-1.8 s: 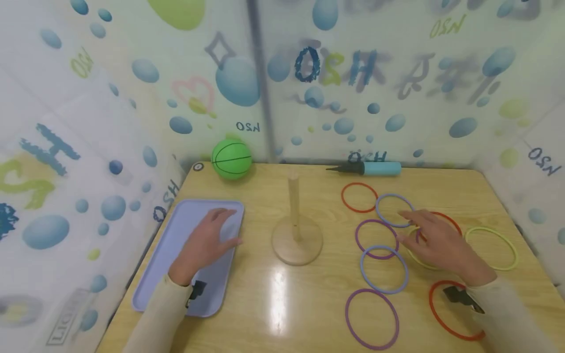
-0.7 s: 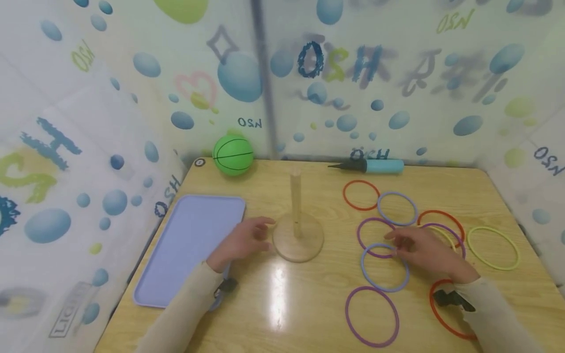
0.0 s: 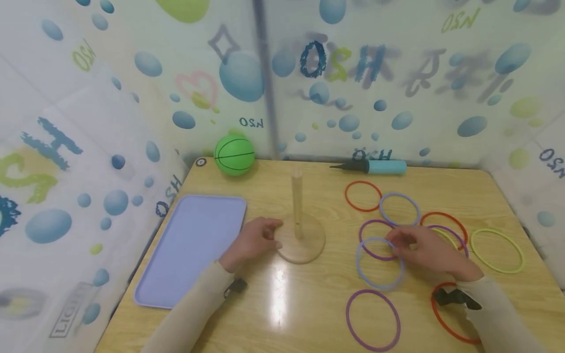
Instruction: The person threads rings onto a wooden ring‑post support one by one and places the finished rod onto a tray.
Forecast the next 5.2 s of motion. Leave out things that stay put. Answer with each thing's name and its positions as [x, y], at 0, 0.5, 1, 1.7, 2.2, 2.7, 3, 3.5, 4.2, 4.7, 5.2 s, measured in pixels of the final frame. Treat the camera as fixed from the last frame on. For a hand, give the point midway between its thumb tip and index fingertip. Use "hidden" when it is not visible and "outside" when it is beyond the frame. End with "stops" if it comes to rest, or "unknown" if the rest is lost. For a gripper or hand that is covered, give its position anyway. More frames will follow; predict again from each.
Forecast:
light blue plastic ring: [380, 264] [368, 237] [357, 211] [306, 189] [306, 202] [308, 209] [310, 215] [311, 224] [313, 231] stops
right hand: [385, 246] [382, 227] [376, 206] [330, 187] [326, 197] [326, 204] [327, 210] [326, 220] [328, 227] [334, 225] [350, 226]

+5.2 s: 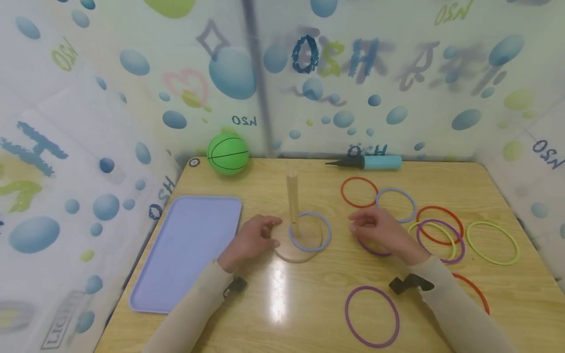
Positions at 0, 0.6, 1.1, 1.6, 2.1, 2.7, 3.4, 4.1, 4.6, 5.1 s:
purple plastic ring: [373, 316] [373, 316] [373, 316] [370, 314] [357, 294] [339, 254] [328, 205] [315, 180] [297, 183] [303, 205]
right hand: [346, 224] [362, 258] [362, 281] [365, 287] [358, 273] [351, 239] [345, 196] [330, 176] [314, 178] [317, 197]

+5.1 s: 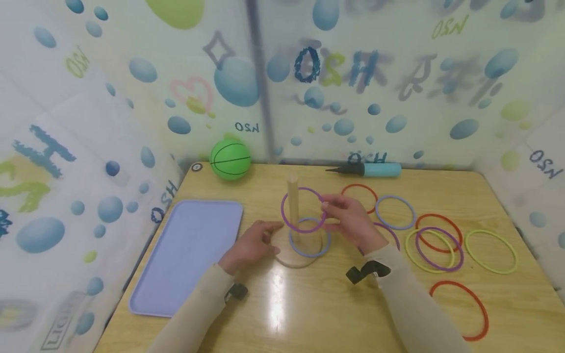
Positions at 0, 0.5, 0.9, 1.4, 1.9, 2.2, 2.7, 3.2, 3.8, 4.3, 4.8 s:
purple plastic ring: [304, 210] [309, 229] [310, 236] stops
red plastic ring: [459, 311] [459, 311] [459, 311] [459, 311] [459, 311] [459, 311] [459, 311] [459, 311] [458, 303] [445, 274] [436, 246]
right hand: [317, 202] [321, 221] [322, 227] [323, 228] [347, 227] [377, 231] [441, 250] [466, 276] [462, 276] [456, 261] [448, 240]

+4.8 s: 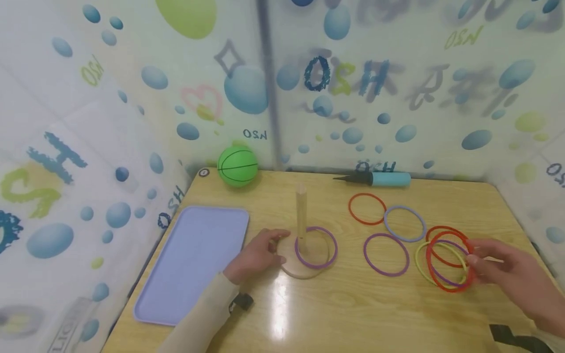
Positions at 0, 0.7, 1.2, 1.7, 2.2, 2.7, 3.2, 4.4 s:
red plastic ring: [450, 261] [414, 219] [375, 193] [329, 194] [310, 201] [309, 223] [315, 241] [317, 245]
right hand: [461, 253] [438, 218] [398, 197] [350, 194] [329, 200] [323, 219] [327, 235] [350, 231]

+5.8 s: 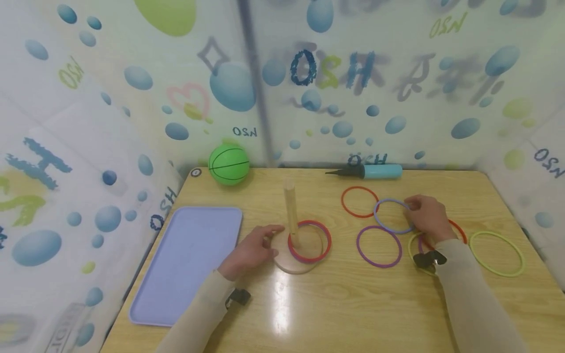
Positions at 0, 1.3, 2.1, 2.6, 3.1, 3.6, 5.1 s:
light blue plastic ring: [394, 216] [377, 212] [368, 209] [359, 204] [329, 192] [298, 197] [311, 238]
right hand: [401, 206] [390, 206] [382, 205] [375, 200] [351, 189] [318, 195] [330, 228]

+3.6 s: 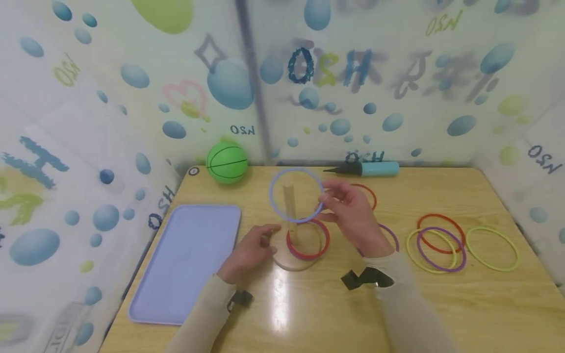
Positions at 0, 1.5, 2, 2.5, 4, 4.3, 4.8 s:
light blue plastic ring: [297, 195] [309, 236] stops
purple plastic ring: [377, 242] [377, 242] [377, 242] [377, 242] [357, 228] [353, 219] [342, 207]
right hand: [316, 192] [329, 225] [361, 218] [380, 218] [367, 220] [365, 215] [355, 201]

